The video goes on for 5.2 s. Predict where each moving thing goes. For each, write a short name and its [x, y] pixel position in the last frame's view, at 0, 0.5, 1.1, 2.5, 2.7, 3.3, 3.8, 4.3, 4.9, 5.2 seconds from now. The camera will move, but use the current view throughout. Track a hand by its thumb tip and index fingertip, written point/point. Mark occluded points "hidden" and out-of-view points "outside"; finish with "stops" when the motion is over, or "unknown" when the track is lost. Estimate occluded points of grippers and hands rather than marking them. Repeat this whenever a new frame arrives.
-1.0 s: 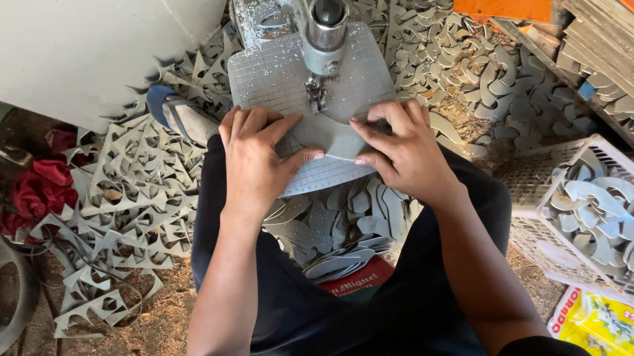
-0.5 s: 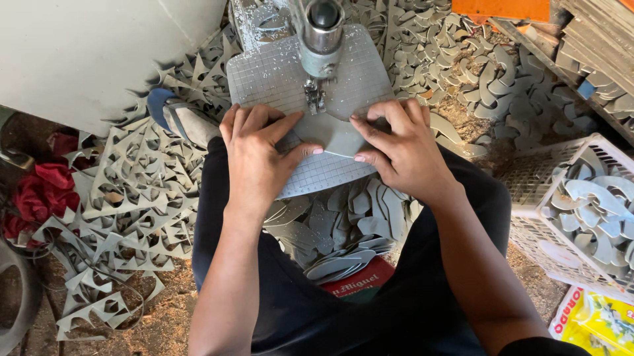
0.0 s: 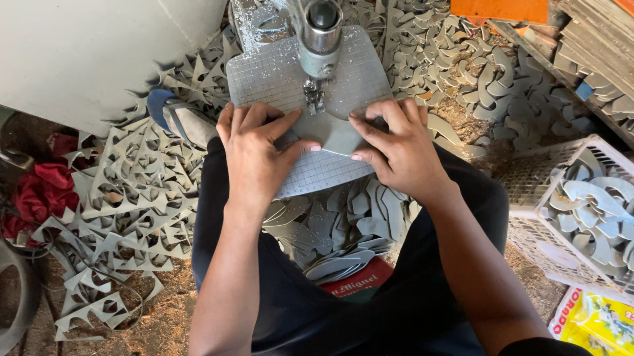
left hand: [316, 150]/[298, 111] [313, 145]/[296, 107] [311, 143]/[294, 104] [302, 126]/[294, 84] [301, 124]/[293, 81] [321, 137]/[292, 97] [317, 134]/[295, 91] [314, 132]/[298, 83] [310, 129]/[301, 76] [308, 125]/[300, 71]
right hand: [353, 157]/[351, 122] [350, 154]/[350, 119] [347, 149]/[350, 116] [334, 145]/[351, 116] [333, 144]/[350, 115] [327, 142]/[347, 116] [320, 141]/[347, 115] [313, 140]/[342, 119] [334, 171]/[344, 125] [329, 171]/[342, 128]

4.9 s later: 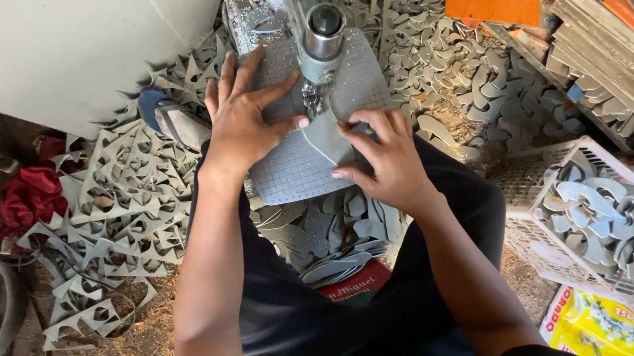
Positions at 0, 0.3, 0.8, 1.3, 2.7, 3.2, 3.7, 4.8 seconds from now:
curved gray sheet piece: [327, 134] [324, 136] [320, 134] [314, 140] [315, 122] [319, 107] [320, 100] [321, 96]
left hand: [307, 133]/[297, 78] [306, 128]/[297, 73] [302, 118]/[285, 74] [327, 170]/[295, 111] [303, 163]/[205, 73] [295, 151]/[192, 66] [284, 137]/[182, 63] [276, 112]/[199, 53]
right hand: [332, 175]/[342, 129] [327, 175]/[340, 131] [315, 173]/[335, 130] [326, 183]/[328, 132] [339, 142]/[339, 104] [341, 141]/[342, 106] [342, 147]/[343, 110] [338, 154]/[339, 122]

